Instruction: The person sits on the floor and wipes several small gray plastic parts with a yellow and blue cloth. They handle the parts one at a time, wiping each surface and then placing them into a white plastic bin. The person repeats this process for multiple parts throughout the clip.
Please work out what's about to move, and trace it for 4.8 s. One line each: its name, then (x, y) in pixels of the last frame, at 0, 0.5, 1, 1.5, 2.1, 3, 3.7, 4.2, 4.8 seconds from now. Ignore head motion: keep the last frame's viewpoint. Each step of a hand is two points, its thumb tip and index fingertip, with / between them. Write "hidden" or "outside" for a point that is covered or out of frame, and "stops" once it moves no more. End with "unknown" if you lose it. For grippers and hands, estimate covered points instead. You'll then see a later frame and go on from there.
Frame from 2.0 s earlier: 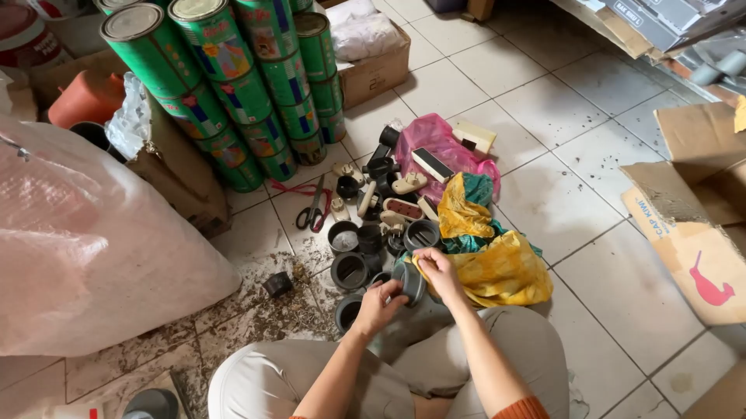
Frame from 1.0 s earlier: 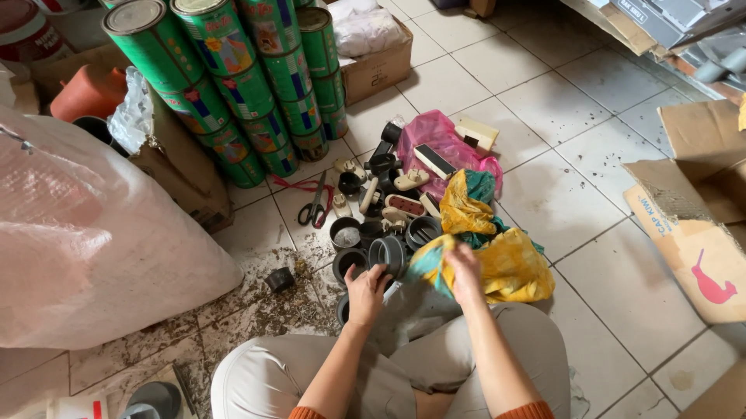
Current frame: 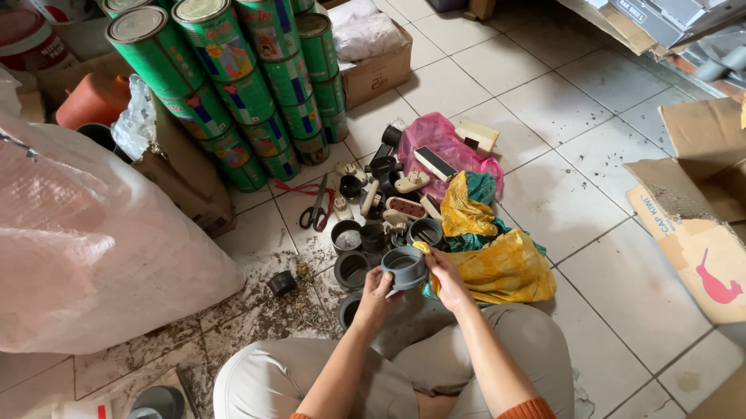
gray plastic threaded cap: (404, 268) (388, 263) (393, 282) (419, 294) (398, 277) (387, 270) (397, 278) (414, 292) (406, 275)
yellow and blue cloth: (490, 256) (490, 255) (489, 256) (491, 257) (490, 257) (510, 214) (476, 236) stops
left hand: (388, 272)/(385, 267) (390, 271)/(379, 254) (387, 269)/(385, 267) (421, 320)/(412, 267) (405, 286)/(386, 258) (389, 273)/(374, 255) (402, 280)/(386, 259) (420, 320)/(409, 268) (404, 291)/(397, 261)
right hand: (424, 254)/(418, 246) (422, 263)/(419, 259) (398, 279)/(390, 273) (434, 268)/(430, 266) (417, 278)/(414, 239) (587, 120)/(587, 120) (418, 254)/(419, 252) (417, 264)/(413, 265) (418, 248)/(412, 254)

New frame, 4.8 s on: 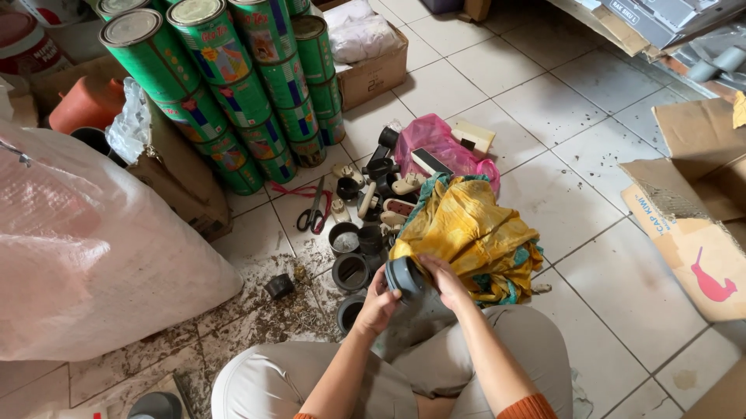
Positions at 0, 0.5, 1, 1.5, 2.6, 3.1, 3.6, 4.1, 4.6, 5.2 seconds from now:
gray plastic threaded cap: (404, 277) (408, 261) (392, 270) (400, 264) (394, 261) (404, 277) (395, 273) (412, 277) (384, 249) (366, 268)
left hand: (403, 293)/(395, 263) (420, 273)/(389, 252) (399, 296)/(387, 248) (405, 274)/(385, 244) (400, 263)/(380, 237) (411, 298)/(394, 253) (408, 293)/(388, 249) (415, 301)/(412, 257) (401, 259)/(360, 229) (342, 259)/(371, 257)
right hand: (416, 251)/(410, 256) (429, 265)/(427, 252) (461, 242)/(466, 228) (428, 255)/(421, 234) (422, 261)/(416, 233) (427, 255)/(428, 229) (437, 254)/(419, 236) (439, 257)/(442, 236) (436, 259)/(436, 240) (421, 264)/(424, 265)

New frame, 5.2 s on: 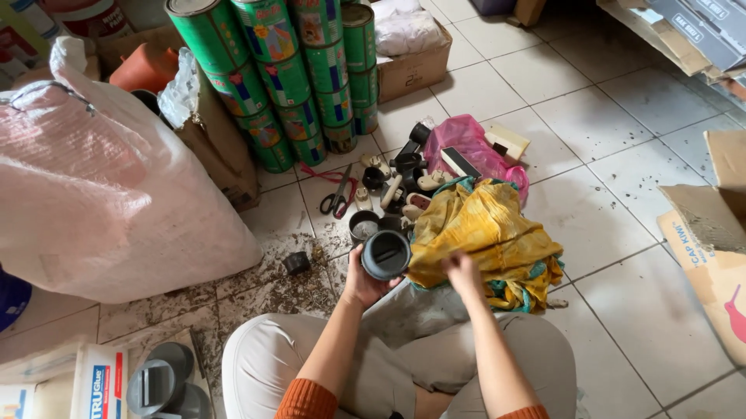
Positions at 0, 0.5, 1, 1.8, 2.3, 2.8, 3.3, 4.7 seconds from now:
gray plastic threaded cap: (386, 255) (399, 262) (419, 255) (414, 252) (413, 250) (418, 268) (411, 247) outside
yellow and blue cloth: (486, 241) (487, 239) (489, 240) (487, 239) (488, 239) (487, 240) (487, 239) (465, 241)
left hand: (364, 243)/(392, 245) (378, 245)/(401, 255) (415, 248)/(410, 235) (408, 243)/(403, 235) (408, 240)/(401, 232) (416, 254)/(410, 250) (421, 255)/(392, 226) outside
right hand: (440, 260)/(443, 262) (441, 255)/(445, 258) (431, 279)/(428, 239) (443, 280)/(426, 270) (436, 278)/(423, 270) (444, 273)/(429, 258) (451, 270)/(446, 251) (452, 272)/(449, 261)

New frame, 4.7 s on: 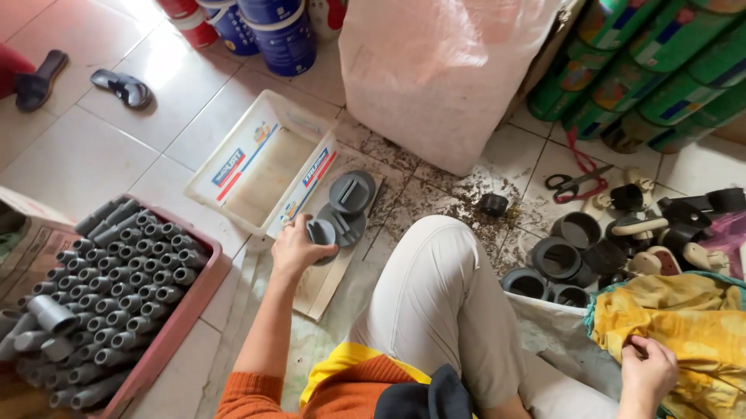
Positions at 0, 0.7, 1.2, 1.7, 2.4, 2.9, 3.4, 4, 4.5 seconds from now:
gray plastic threaded cap: (321, 236) (328, 257) (324, 262) (311, 263) (333, 253) hidden hidden hidden hidden
gray plastic threaded cap: (556, 257) (556, 257) (556, 257) (556, 257) (556, 257) (556, 257) (565, 256) (654, 212) (624, 213)
yellow and blue cloth: (676, 338) (675, 333) (660, 322) (660, 322) (660, 322) (713, 355) outside outside outside
left hand: (336, 248)/(310, 218) (342, 274)/(316, 246) (339, 283)/(307, 246) (332, 285)/(297, 248) (382, 223)/(377, 204) (595, 252)/(581, 228) (560, 254)/(545, 245) (634, 211)/(641, 210) (598, 222)/(615, 206)
right hand: (630, 346)/(638, 335) (604, 341)/(613, 343) (375, 254)/(369, 246) (321, 271)/(327, 258) (431, 202)/(419, 197) (632, 352)/(632, 345) outside outside outside

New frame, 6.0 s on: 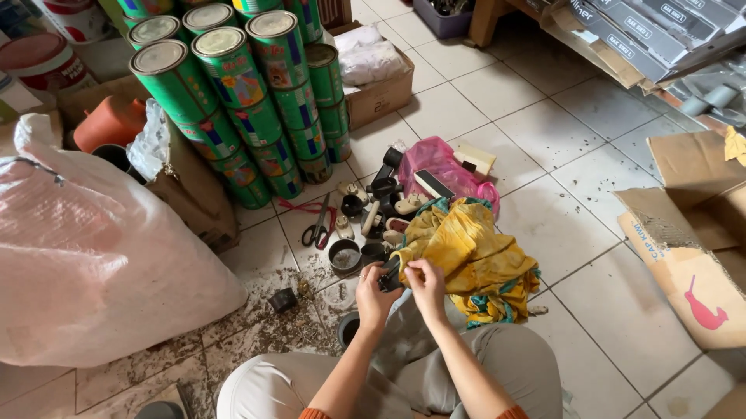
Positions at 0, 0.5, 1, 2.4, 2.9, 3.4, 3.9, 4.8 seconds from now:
gray plastic threaded cap: (389, 276) (389, 278) (413, 267) (412, 251) (403, 252) (398, 247) (402, 248) (399, 259)
left hand: (401, 291)/(386, 274) (400, 292)/(386, 276) (415, 283)/(397, 269) (412, 249)/(396, 257) (411, 251)/(389, 250) (411, 248)/(388, 240) (406, 251)/(390, 239) (409, 253)/(398, 241)
right hand: (405, 268)/(408, 264) (402, 272)/(406, 268) (429, 251)/(421, 257) (455, 254)/(460, 248) (413, 284)/(412, 275) (412, 270)/(413, 273) (416, 280)/(412, 274) (415, 271)/(411, 272)

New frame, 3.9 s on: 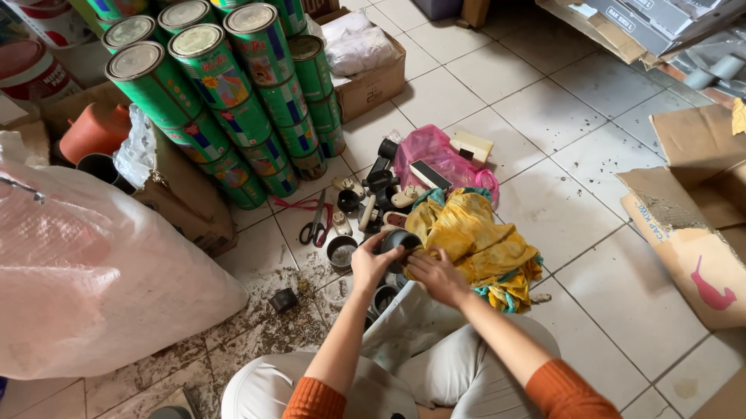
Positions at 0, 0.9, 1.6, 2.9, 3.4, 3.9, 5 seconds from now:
gray plastic threaded cap: (399, 246) (396, 257) (399, 249) (406, 286) (394, 270) (396, 264) (386, 268)
left hand: (402, 249)/(386, 236) (405, 250)/(394, 238) (398, 244)/(388, 242) (405, 296)/(395, 281) (400, 291)/(386, 270) (403, 286)/(383, 273) (389, 275)/(379, 272)
right hand: (414, 277)/(410, 272) (412, 269)/(408, 270) (402, 276)/(400, 267) (427, 236)/(433, 225) (407, 251)/(399, 253) (441, 236)/(446, 224) (406, 255)/(404, 252)

